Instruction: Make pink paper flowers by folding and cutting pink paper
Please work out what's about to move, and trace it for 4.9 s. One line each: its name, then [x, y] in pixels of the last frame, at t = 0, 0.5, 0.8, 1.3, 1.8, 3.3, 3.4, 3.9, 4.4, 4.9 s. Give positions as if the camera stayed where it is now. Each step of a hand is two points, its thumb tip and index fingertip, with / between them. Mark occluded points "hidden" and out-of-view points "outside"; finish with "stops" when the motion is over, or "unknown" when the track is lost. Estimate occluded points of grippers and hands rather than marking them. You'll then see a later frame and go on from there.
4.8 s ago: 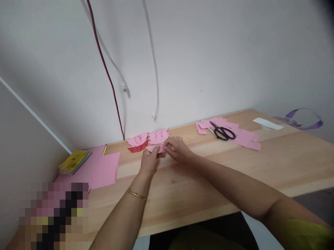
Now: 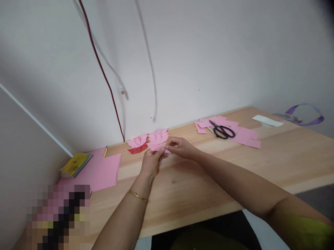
left hand: [166, 149]/[164, 147] [165, 148]/[164, 148] [165, 148]/[163, 150] [162, 146]/[160, 148] [160, 145]/[162, 150] [162, 147]/[161, 149] [164, 148]/[162, 149] [159, 147]/[155, 150] [163, 149]/[162, 146] [165, 149]/[162, 145]
right hand: [166, 148]/[169, 150] [166, 148]/[169, 150] [165, 154]/[165, 151] [169, 156]/[164, 149] [166, 149]/[169, 152] [166, 151]/[167, 147] [167, 151]/[168, 148] [170, 141]/[170, 137] [167, 144]/[167, 146] [165, 147]/[163, 147]

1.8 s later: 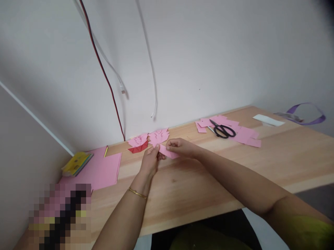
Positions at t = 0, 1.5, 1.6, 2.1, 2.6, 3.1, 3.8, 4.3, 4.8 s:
small folded pink paper piece: [164, 151] [165, 145] [164, 146] [158, 144] [158, 146] [157, 147] stops
left hand: [160, 145]/[162, 150] [162, 146]/[161, 148] [164, 148]/[163, 149] [159, 146]/[155, 149] [163, 148]/[162, 146] stops
right hand: [166, 149]/[170, 151] [166, 150]/[167, 147] [167, 150]/[168, 147] [170, 140]/[170, 137] [168, 144]/[167, 146] [166, 146]/[163, 146] [166, 146]/[166, 146] stops

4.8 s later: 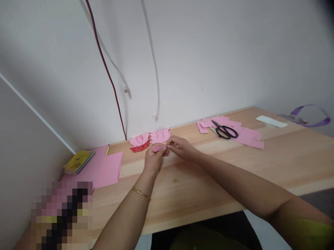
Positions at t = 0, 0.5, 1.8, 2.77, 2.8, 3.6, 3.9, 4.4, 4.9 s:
small folded pink paper piece: [158, 148] [158, 148] [172, 157] [172, 158] [172, 157] [174, 156] [169, 157] [169, 156] [164, 150]
left hand: [167, 147]/[166, 146] [165, 146]/[161, 150] [169, 157]/[173, 156] [164, 158]/[171, 155] [163, 158]/[171, 155] [163, 157]/[170, 156] [163, 159]/[168, 154] [162, 160]/[163, 158] [165, 153]/[163, 148]
right hand: [168, 147]/[168, 147] [167, 148]/[168, 150] [173, 152]/[174, 153] [181, 156]/[173, 158] [181, 156]/[172, 159] [184, 157]/[179, 158] [175, 159]/[176, 161] [174, 157]/[170, 153] [170, 151]/[171, 153]

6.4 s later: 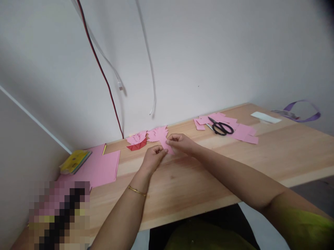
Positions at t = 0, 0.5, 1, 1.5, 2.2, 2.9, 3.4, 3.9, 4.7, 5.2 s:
left hand: [169, 150]/[164, 155] [166, 147]/[163, 152] [164, 146]/[162, 152] [164, 146]/[162, 152] [159, 142]/[160, 148] [163, 145]/[160, 151] [164, 146]/[161, 150] [165, 145]/[162, 144] [162, 143]/[160, 144] [161, 143]/[159, 146]

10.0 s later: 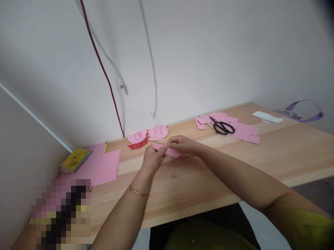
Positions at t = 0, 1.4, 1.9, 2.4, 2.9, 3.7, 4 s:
left hand: [167, 147]/[166, 154] [164, 143]/[165, 148] [166, 144]/[164, 152] [168, 147]/[164, 154] [172, 150]/[168, 155] stops

